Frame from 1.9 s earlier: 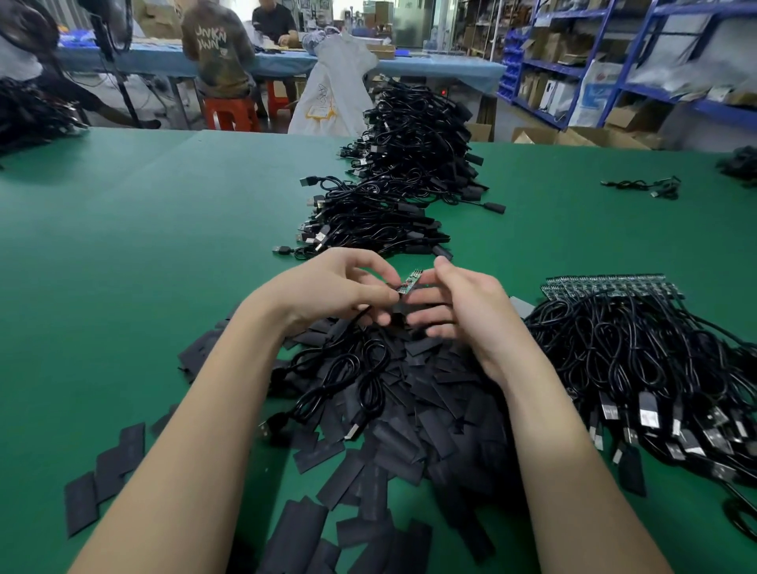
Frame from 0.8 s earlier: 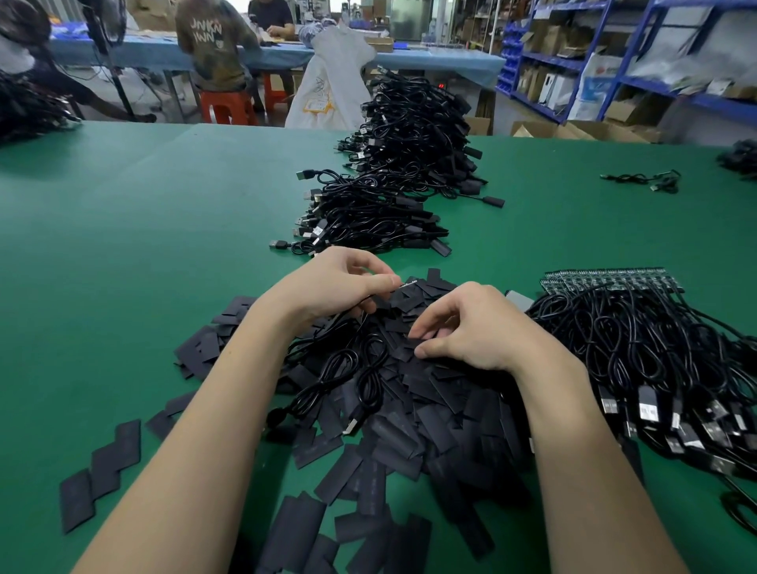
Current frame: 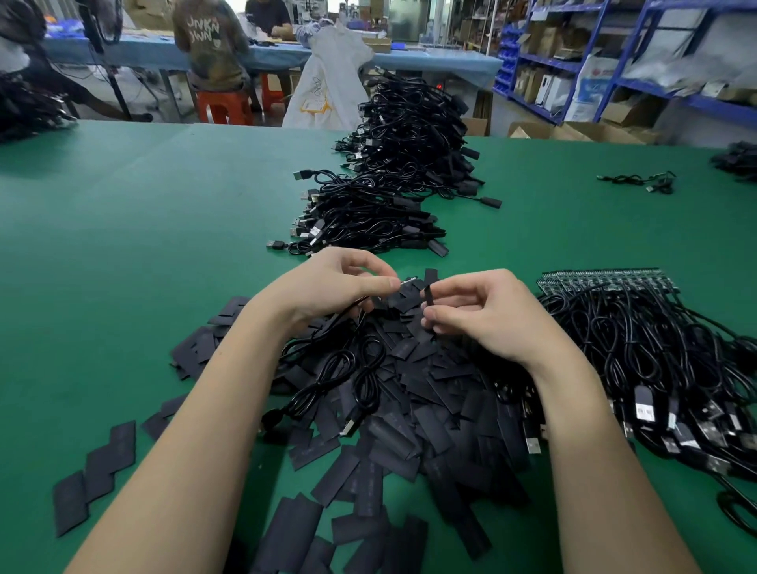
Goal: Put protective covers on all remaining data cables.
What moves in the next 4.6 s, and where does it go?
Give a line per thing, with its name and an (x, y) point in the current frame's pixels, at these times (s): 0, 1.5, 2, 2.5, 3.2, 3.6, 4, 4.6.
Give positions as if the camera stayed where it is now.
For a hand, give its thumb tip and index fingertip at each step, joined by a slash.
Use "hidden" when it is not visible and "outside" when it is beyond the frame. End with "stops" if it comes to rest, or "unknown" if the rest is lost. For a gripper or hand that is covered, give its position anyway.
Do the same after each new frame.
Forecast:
black coiled USB cable: (319, 336) (333, 329) (333, 330) (345, 325) (349, 328) (349, 334) stops
flat black protective sleeve: (428, 296) (451, 244) (439, 255) (442, 248) stops
left hand: (400, 281)/(397, 285) (408, 277)/(409, 273) (405, 277)/(411, 271) (411, 274)/(406, 264) (416, 273)/(417, 264) (419, 270)/(419, 259) (416, 270)/(415, 260) (417, 265)/(413, 261)
right hand: (425, 314)/(420, 298) (445, 247)/(438, 235) (436, 255)/(423, 246) (436, 248)/(427, 241) (432, 250)/(423, 248) (435, 250)/(426, 247) (433, 251)/(425, 251) (438, 244)/(445, 228)

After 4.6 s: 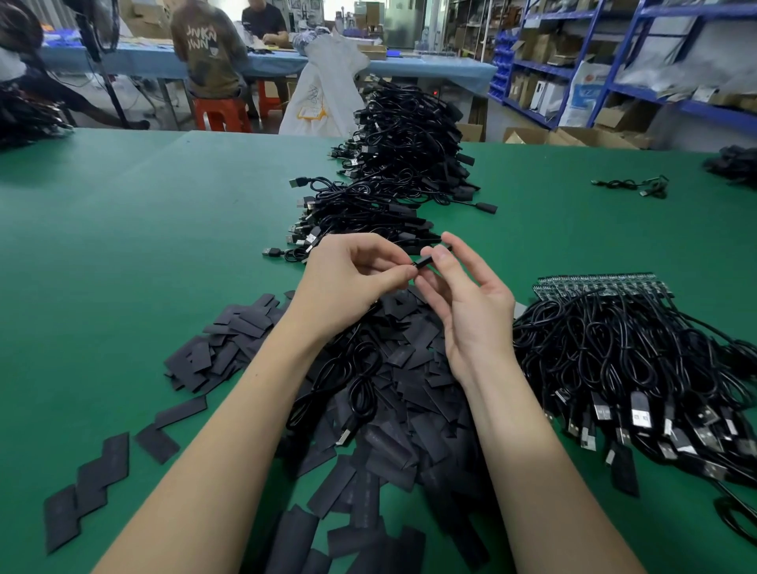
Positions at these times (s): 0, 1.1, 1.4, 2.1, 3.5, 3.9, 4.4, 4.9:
black coiled USB cable: (347, 344) (354, 337) (348, 318) (362, 256) (347, 253) stops
black coiled USB cable: (321, 388) (321, 388) (321, 388) (321, 388) (318, 397) (316, 405) (314, 406) (317, 394)
flat black protective sleeve: (434, 256) (453, 260) (446, 248) (424, 244) (413, 248) stops
left hand: (413, 272)/(409, 268) (404, 287)/(402, 289) (387, 246)/(393, 250) (389, 253)/(387, 252) (370, 298)/(368, 304) (379, 287)/(379, 292) (394, 281)/(387, 282) (389, 275)/(389, 275)
right hand: (433, 251)/(440, 235) (452, 257)/(459, 248) (467, 251)/(467, 252) (446, 260)/(436, 257) (391, 298)/(389, 296) (378, 306)/(384, 294) (386, 287)/(391, 287) (388, 278)/(391, 277)

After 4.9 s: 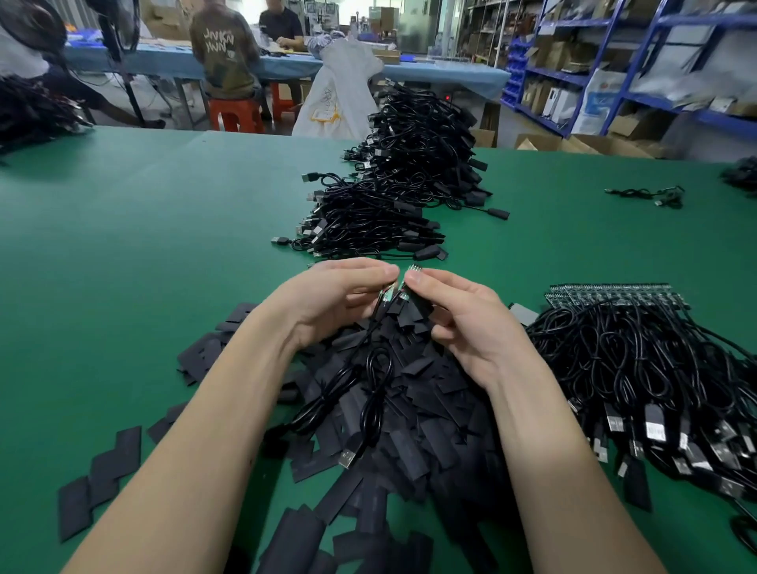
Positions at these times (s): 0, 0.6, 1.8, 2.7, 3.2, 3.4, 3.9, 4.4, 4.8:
black coiled USB cable: (329, 394) (321, 391) (324, 392) (326, 391) (327, 392) (327, 393) (326, 393) (323, 386) (331, 376)
flat black protective sleeve: hidden hidden (421, 303) (422, 283) (441, 277) (444, 275) (443, 277) (437, 278) (446, 276)
left hand: (402, 278)/(402, 278) (389, 297)/(389, 293) (401, 285)/(403, 284) (402, 281)/(401, 281) (409, 289)/(411, 287) (413, 290)/(416, 291) (413, 294)/(416, 286) (413, 286)/(407, 282) (410, 289)/(401, 285)
right hand: (401, 281)/(404, 280) (415, 308)/(418, 303) (414, 287)/(427, 278) (415, 294)/(413, 279) (434, 285)/(433, 273) (440, 281)/(439, 272) (441, 280)/(438, 271) (437, 282)/(432, 271) (440, 278)/(446, 272)

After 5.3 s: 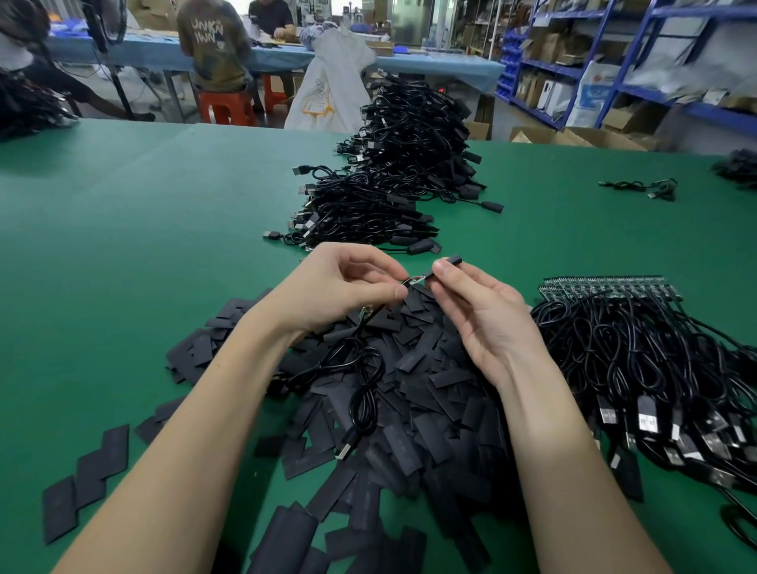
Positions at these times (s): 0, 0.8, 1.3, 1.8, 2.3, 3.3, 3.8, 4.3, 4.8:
black coiled USB cable: (329, 361) (334, 356) (336, 353) (334, 353) (339, 348) (347, 336) (376, 240) (364, 231) (361, 232)
flat black protective sleeve: (442, 267) (438, 267) (439, 267) (438, 266) (436, 257) (455, 258) (442, 237) (422, 228) (422, 228)
left hand: (405, 296)/(404, 281) (413, 289)/(406, 282) (413, 288)/(408, 279) (414, 284)/(410, 278) (415, 281)/(410, 279) (418, 294)/(411, 296) (398, 231)/(399, 242) (382, 255)/(371, 214) (373, 259)/(373, 253)
right hand: (438, 267)/(439, 264) (435, 267)/(433, 264) (437, 267)/(435, 263) (434, 267)/(430, 264) (435, 253)/(444, 237) (454, 252)/(461, 245) (477, 252)/(470, 252) (462, 256)/(451, 256) (456, 259)/(438, 263)

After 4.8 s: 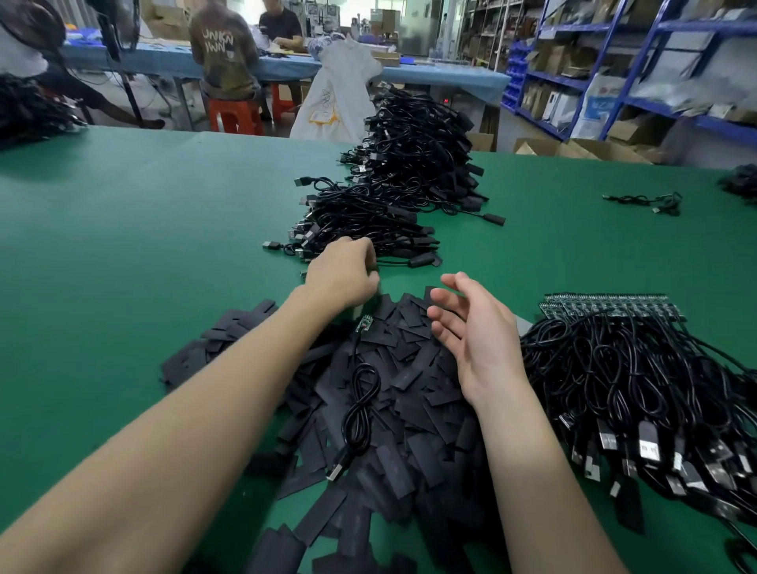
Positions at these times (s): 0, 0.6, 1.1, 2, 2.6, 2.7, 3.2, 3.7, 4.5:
left hand: (372, 271)/(372, 265) (363, 318)/(358, 318) (359, 318)/(368, 303) (377, 313)/(384, 298) stops
right hand: (454, 275)/(436, 279) (443, 276)/(425, 284) (423, 335)/(416, 310) (426, 339)/(419, 317) (427, 343)/(426, 338) (431, 335)/(431, 333) (419, 346)/(434, 335) (416, 346)/(424, 339) (412, 337)/(415, 319)

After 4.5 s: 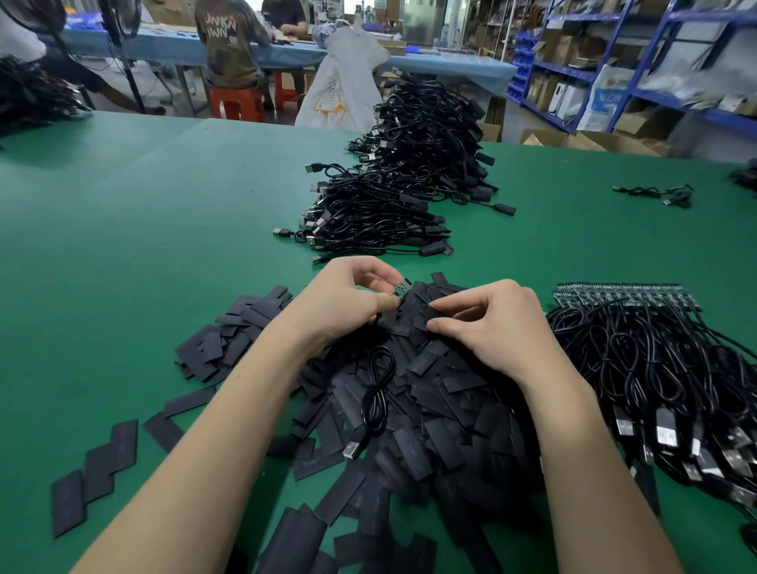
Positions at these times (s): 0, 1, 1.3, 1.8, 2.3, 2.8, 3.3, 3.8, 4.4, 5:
black coiled USB cable: (376, 389) (388, 387) (388, 387) (386, 386) (387, 382) (392, 362) (390, 362) (391, 359) (393, 362) (390, 353)
flat black protective sleeve: (435, 312) (464, 260) (465, 260) (458, 270) (451, 275) (450, 269) (447, 270) (440, 267) (435, 268) (454, 267)
left hand: (394, 302)/(402, 287) (426, 300)/(426, 284) (425, 298)/(427, 283) (428, 304)/(431, 288) (429, 299)/(412, 284) (422, 293)/(415, 289) (420, 291)/(416, 287) (419, 287)/(415, 284) (422, 290)/(414, 285) (429, 300)/(421, 309)
right hand: (427, 323)/(430, 305) (465, 262)/(460, 251) (466, 262)/(461, 249) (464, 267)/(453, 255) (455, 275)/(443, 261) (449, 268)/(445, 265) (445, 271)/(443, 268) (438, 268)/(434, 267) (433, 267)/(438, 247) (451, 265)/(456, 253)

